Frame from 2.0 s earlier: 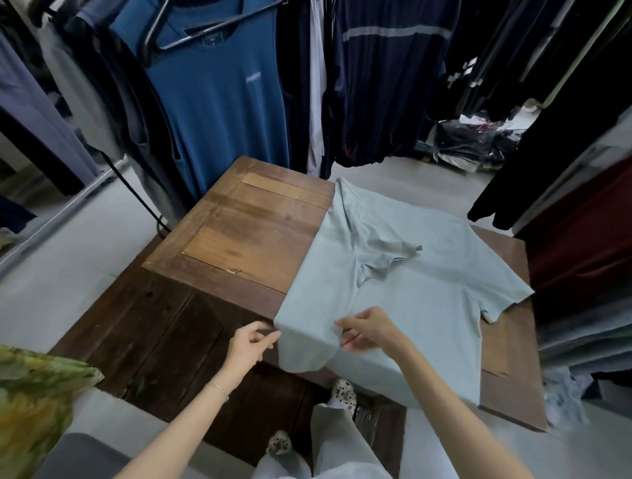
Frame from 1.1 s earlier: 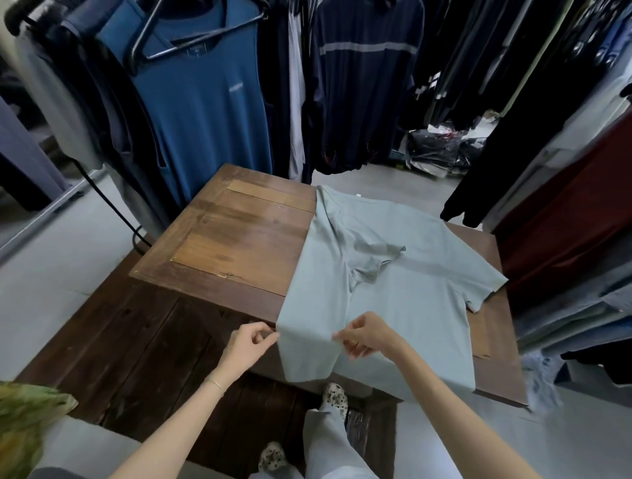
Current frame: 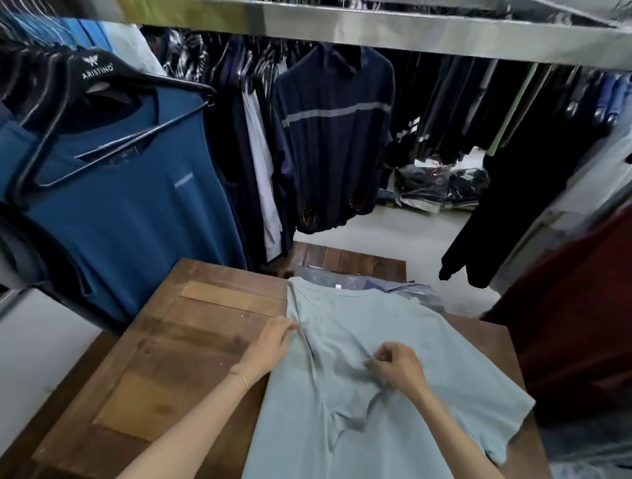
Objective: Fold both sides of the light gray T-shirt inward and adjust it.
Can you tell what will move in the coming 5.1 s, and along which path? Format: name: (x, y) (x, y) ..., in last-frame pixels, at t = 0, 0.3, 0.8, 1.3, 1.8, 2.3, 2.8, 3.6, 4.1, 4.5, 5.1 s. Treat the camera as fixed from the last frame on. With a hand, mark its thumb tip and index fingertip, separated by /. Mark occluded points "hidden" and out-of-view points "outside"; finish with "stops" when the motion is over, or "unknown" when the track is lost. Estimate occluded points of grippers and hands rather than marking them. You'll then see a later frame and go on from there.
light gray T-shirt: (367, 390) (369, 384) (371, 380) (367, 382) (368, 394) (367, 395) (365, 396) (370, 399) (373, 404) (373, 408) (380, 407)
left hand: (286, 330)/(297, 325) (285, 289)/(293, 280) (302, 280)/(303, 279) (337, 301)/(335, 318) (329, 300)/(327, 295) (313, 287)/(313, 288) (334, 328)/(333, 303) (333, 327)/(319, 335) (354, 321)/(336, 328) (358, 329)/(351, 330) (339, 353)/(328, 309)
right hand: (365, 362)/(375, 363) (371, 353)/(378, 359) (386, 366)/(392, 369) (375, 367)/(396, 358) (388, 378)/(396, 394) (378, 389)/(381, 401) (382, 394)/(383, 399) (323, 429)/(330, 409) (334, 431)/(345, 422) (331, 453)/(342, 466) (304, 422)/(330, 378)

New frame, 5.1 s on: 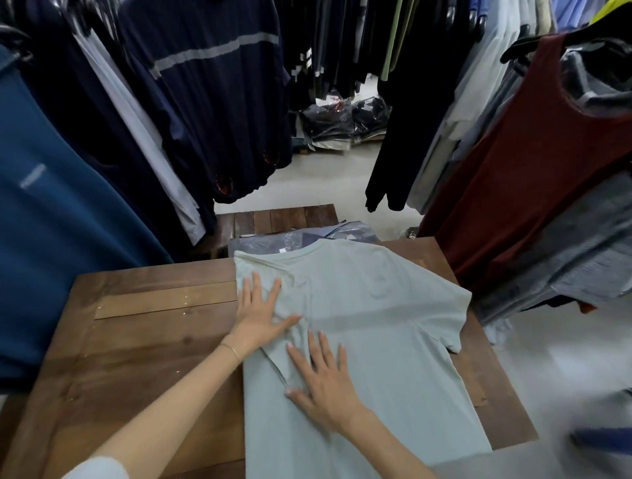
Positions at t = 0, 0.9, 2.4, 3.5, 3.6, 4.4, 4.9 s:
light gray T-shirt: (351, 346) (345, 348) (341, 364) (299, 399) (296, 403) (302, 403) (298, 388)
left hand: (300, 314)/(275, 275) (335, 260)/(335, 243) (369, 250)/(376, 250) (315, 375)/(326, 377) (307, 372)/(318, 377) (297, 376)/(304, 378) (299, 328)/(295, 335)
right hand: (286, 389)/(298, 339) (429, 394)/(428, 374) (427, 456)/(436, 451) outside outside outside (326, 418)/(324, 413)

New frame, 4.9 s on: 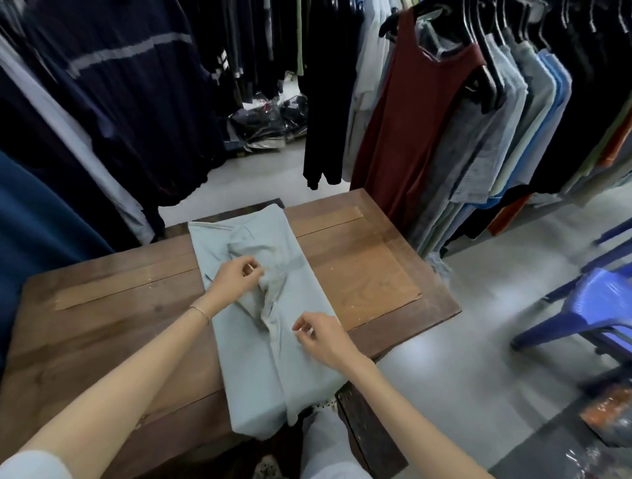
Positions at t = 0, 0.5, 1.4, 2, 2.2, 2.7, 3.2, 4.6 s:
light gray T-shirt: (269, 316) (266, 289) (262, 297) (266, 297) (263, 302) (262, 296) (263, 297) (265, 289)
left hand: (260, 270)/(258, 276) (249, 250)/(239, 259) (212, 263)/(214, 265) (241, 303)/(234, 306) (214, 324)/(208, 324) (249, 315)/(240, 319) (272, 320)/(273, 303) (275, 261)/(246, 239)
right hand: (296, 329)/(295, 329) (298, 268)/(296, 270) (276, 232)/(273, 233) (217, 257)/(228, 253) (200, 266)/(208, 257) (218, 244)/(219, 239) (261, 242)/(270, 241) (280, 269)/(272, 260)

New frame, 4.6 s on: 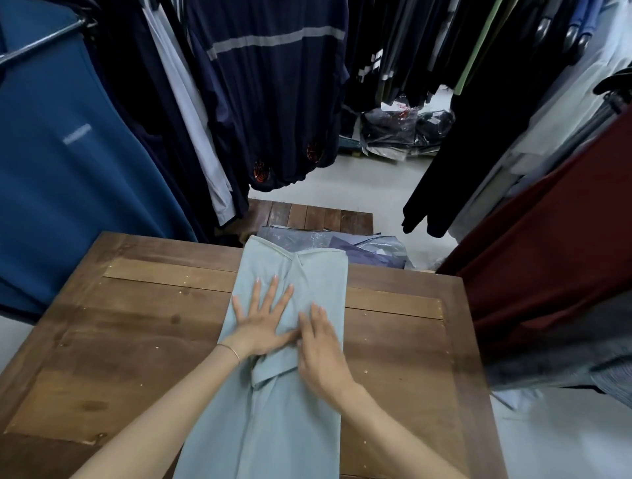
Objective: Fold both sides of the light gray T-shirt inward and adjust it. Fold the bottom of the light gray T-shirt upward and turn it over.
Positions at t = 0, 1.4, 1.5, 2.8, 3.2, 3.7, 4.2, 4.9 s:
light gray T-shirt: (279, 356) (263, 425) (262, 431) (264, 419) (267, 416) (271, 427) (267, 445) outside
left hand: (306, 330)/(290, 284) outside outside outside outside outside outside outside
right hand: (307, 342)/(306, 321) outside outside outside outside outside outside outside

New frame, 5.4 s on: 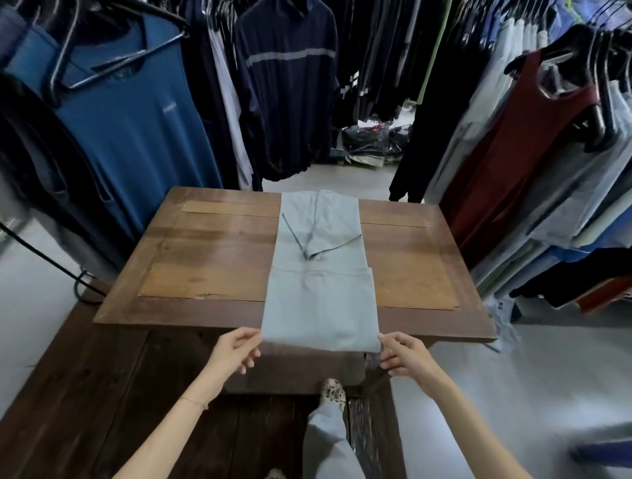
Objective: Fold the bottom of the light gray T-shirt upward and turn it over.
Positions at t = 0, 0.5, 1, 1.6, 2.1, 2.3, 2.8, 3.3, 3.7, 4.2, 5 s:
left hand: (262, 338)/(264, 334) (265, 349)/(266, 350) (261, 357)/(262, 359) (313, 347)/(314, 345) (315, 350)/(313, 343) (308, 359)/(302, 346) (267, 332)/(295, 308) (256, 337)/(280, 316) (272, 321)/(264, 333) (269, 243)/(275, 258) (272, 272)/(276, 277)
right hand: (378, 335)/(377, 345) (370, 350)/(367, 358) (372, 359)/(374, 359) (372, 360)/(370, 356) (334, 384)/(324, 328) (332, 357)/(323, 320) (341, 336)/(326, 312) (384, 352)/(363, 326) (379, 348)/(386, 361) (369, 250)/(364, 260) (368, 281)/(370, 293)

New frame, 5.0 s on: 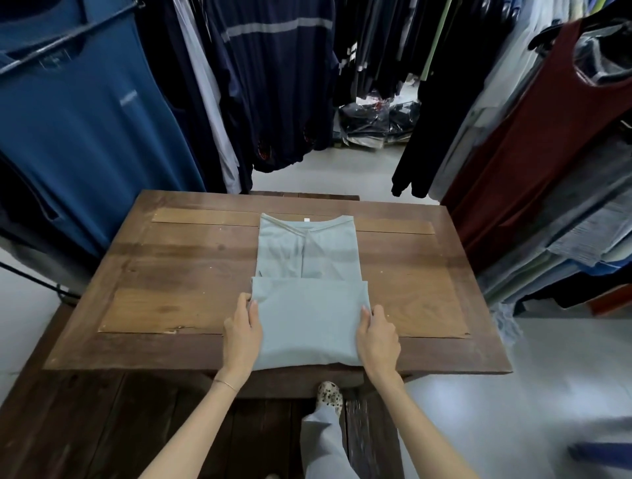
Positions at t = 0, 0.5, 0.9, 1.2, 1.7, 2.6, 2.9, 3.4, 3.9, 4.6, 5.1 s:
light gray T-shirt: (308, 291) (306, 303) (307, 302) (307, 302) (304, 304) (305, 305) (300, 313) (289, 294) (289, 270) (291, 273) (293, 274)
left hand: (255, 301)/(259, 307) (246, 318)/(234, 293) (284, 319)/(285, 294) (300, 330)/(297, 297) (254, 316)/(249, 286) (246, 368)/(276, 339) (252, 366)/(265, 360) (238, 299)/(238, 294) (242, 246)/(234, 243) (238, 241)/(237, 255) (240, 252)/(237, 259)
right hand: (367, 308)/(369, 322) (366, 312)/(373, 326) (319, 313)/(318, 299) (320, 323)/(325, 295) (351, 324)/(357, 295) (378, 402)/(356, 359) (375, 397)/(361, 374) (355, 322)/(351, 318) (334, 241)/(338, 258) (349, 244)/(352, 258) (343, 250)/(349, 265)

